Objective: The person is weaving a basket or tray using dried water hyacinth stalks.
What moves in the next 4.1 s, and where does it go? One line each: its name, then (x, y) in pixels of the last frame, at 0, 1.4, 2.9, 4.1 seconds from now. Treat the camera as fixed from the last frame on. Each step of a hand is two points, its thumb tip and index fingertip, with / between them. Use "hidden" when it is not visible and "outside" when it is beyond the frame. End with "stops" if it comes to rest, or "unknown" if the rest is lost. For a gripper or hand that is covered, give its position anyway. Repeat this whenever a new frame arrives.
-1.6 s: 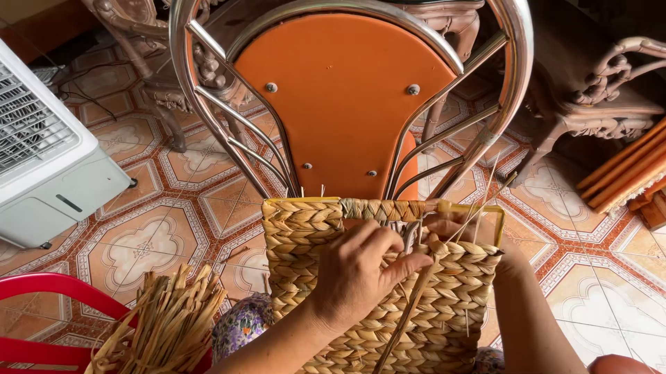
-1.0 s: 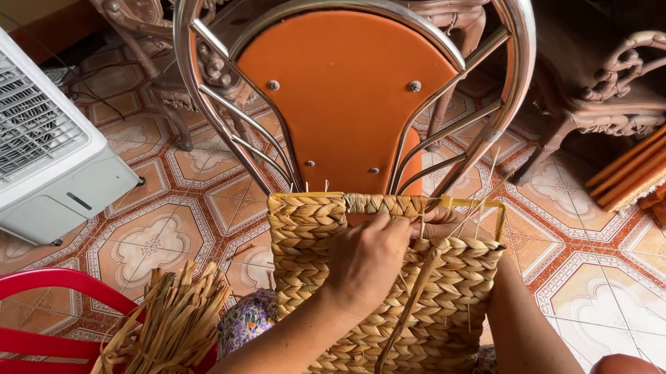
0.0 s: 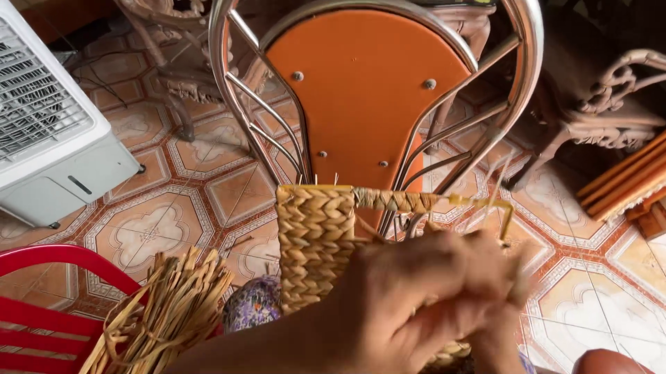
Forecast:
woven water hyacinth basket: (343, 275) (387, 298) (389, 297) (384, 292)
pale dried hyacinth stalk: hidden (335, 252) (356, 305) (462, 295)
brown dried hyacinth stalk: hidden (558, 285) (443, 244) (480, 337)
left hand: (478, 306)/(491, 295) (429, 251)/(429, 242) (432, 246)/(434, 245) (441, 231)/(437, 225)
right hand: (462, 262)/(471, 239) (485, 220)/(470, 192) (479, 246)/(463, 245) (477, 241)/(472, 217)

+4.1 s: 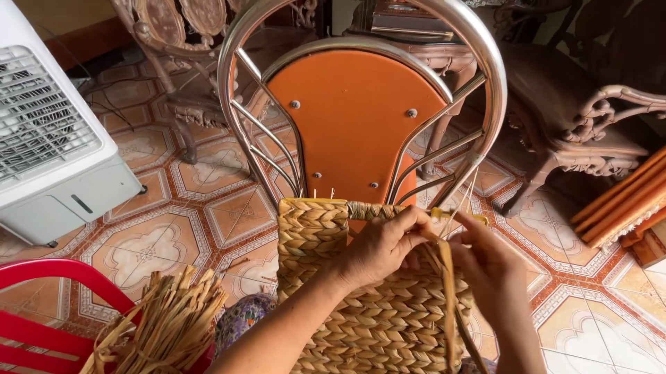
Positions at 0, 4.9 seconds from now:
pale dried hyacinth stalk: (448, 296) (511, 279)
brown dried hyacinth stalk: (466, 338) (482, 328)
left hand: (427, 234)/(424, 229) (438, 254)/(433, 245)
right hand: (462, 246)/(458, 223) (620, 323)/(614, 299)

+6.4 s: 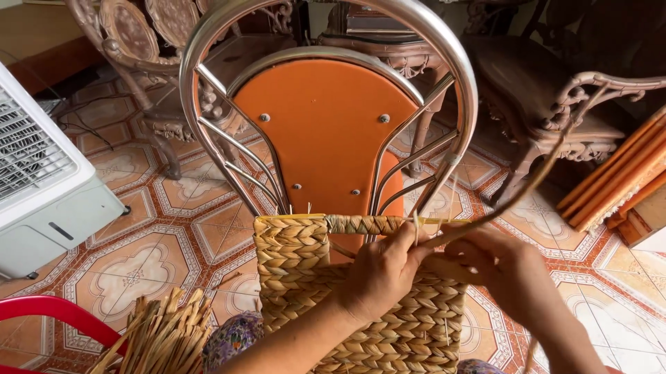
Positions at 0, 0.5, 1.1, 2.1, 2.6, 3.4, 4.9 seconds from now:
woven water hyacinth basket: (360, 301) (358, 298) (362, 295) (364, 307) (365, 305) (360, 300) (355, 284)
pale dried hyacinth stalk: (463, 272) (471, 307) (462, 295) (457, 298) (460, 298) (450, 280) (458, 234)
brown dried hyacinth stalk: (526, 187) (466, 244) (454, 256) (448, 259) (451, 257) (494, 248) (482, 298)
left hand: (427, 249)/(420, 240) (432, 238)/(438, 238) (422, 216)/(421, 207) (401, 189)/(390, 193) (402, 211)/(394, 213) (444, 239)/(440, 231) (425, 222)/(432, 228)
right hand: (462, 250)/(450, 229) (471, 262)/(477, 237) (469, 262)/(470, 262) (471, 267)/(470, 267) (473, 268)/(474, 267) (442, 290)/(466, 264) (478, 237)/(469, 221)

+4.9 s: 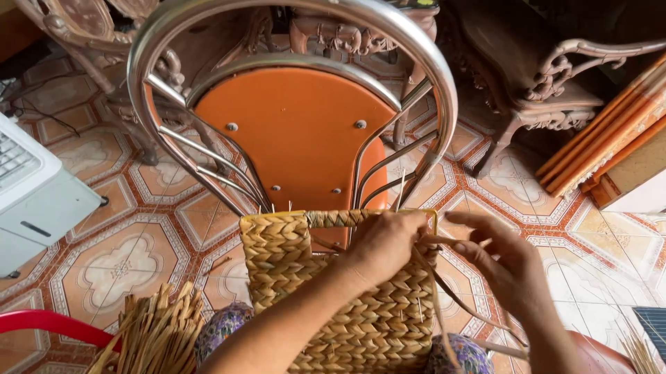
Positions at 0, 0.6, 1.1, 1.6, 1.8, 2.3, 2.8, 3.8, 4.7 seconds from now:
pale dried hyacinth stalk: (445, 241) (460, 244) (499, 318) (479, 287) (474, 288) (465, 290) (448, 290) (458, 260) (463, 282)
brown dried hyacinth stalk: (468, 306) (467, 303) (455, 254) (437, 239) (422, 209) (410, 204) (413, 199) (419, 188) (513, 216)
left hand: (411, 228)/(418, 234) (424, 238)/(421, 222) (440, 254)/(438, 245) (441, 261)/(425, 261) (435, 268)/(422, 266) (429, 237)/(421, 237) (426, 239)/(420, 229) (437, 228)/(433, 230) (426, 223)/(410, 223)
right hand: (465, 245)/(456, 227) (463, 264)/(476, 253) (477, 261)/(477, 244) (442, 233)/(437, 214) (422, 247)/(419, 226) (454, 225)/(439, 212) (427, 227)/(413, 221) (455, 266)/(451, 245) (439, 247)/(425, 233)

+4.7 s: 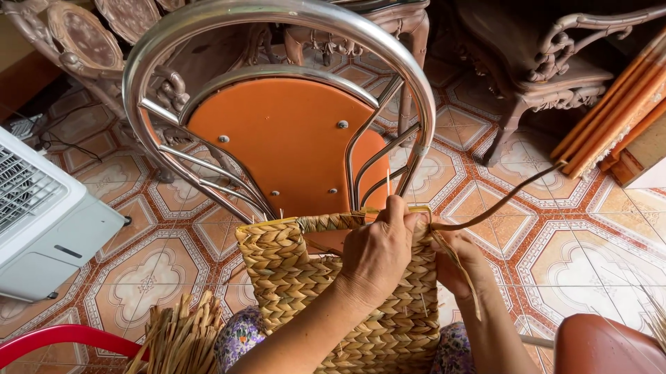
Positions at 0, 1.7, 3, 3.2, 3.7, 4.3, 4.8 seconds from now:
woven water hyacinth basket: (341, 299) (354, 296) (353, 307) stops
pale dried hyacinth stalk: (463, 272) (391, 293) (413, 323) stops
brown dried hyacinth stalk: (499, 203) (422, 194) (401, 221) (404, 227) (407, 226) (392, 232) (389, 226)
thin bamboo stick: hidden (399, 197) (439, 210) (436, 205) (440, 184) (429, 160) (400, 167)
right hand: (438, 240)/(424, 227) (423, 234)/(418, 216) (418, 206)/(420, 201) (420, 200)/(429, 200) (430, 179)/(436, 179) (401, 217)/(404, 203) (397, 200)/(405, 199)

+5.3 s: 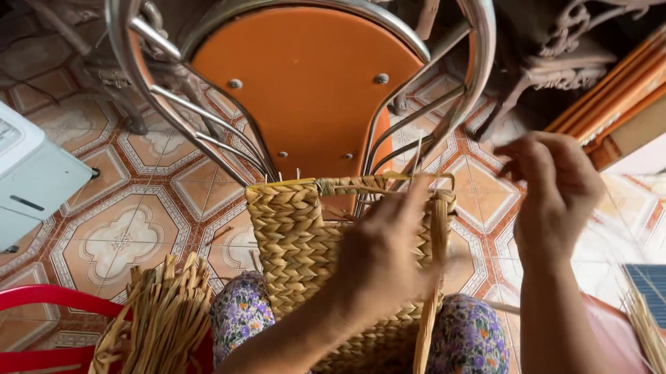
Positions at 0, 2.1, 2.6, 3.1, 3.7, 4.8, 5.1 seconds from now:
woven water hyacinth basket: (349, 275) (352, 249) (352, 249) (352, 249) (356, 260) (351, 266) (353, 267)
pale dried hyacinth stalk: (432, 291) (432, 291) (432, 291) (432, 291) (413, 263) (402, 201) (412, 191)
brown dried hyacinth stalk: (380, 191) hidden hidden hidden (354, 189) (366, 168) (369, 162)
thin dried hyacinth stalk: hidden (145, 321) (45, 281) (174, 267) (331, 250) (299, 302) hidden
left hand: (437, 230)/(411, 178) (179, 286)/(176, 284) outside/(7, 205) unknown

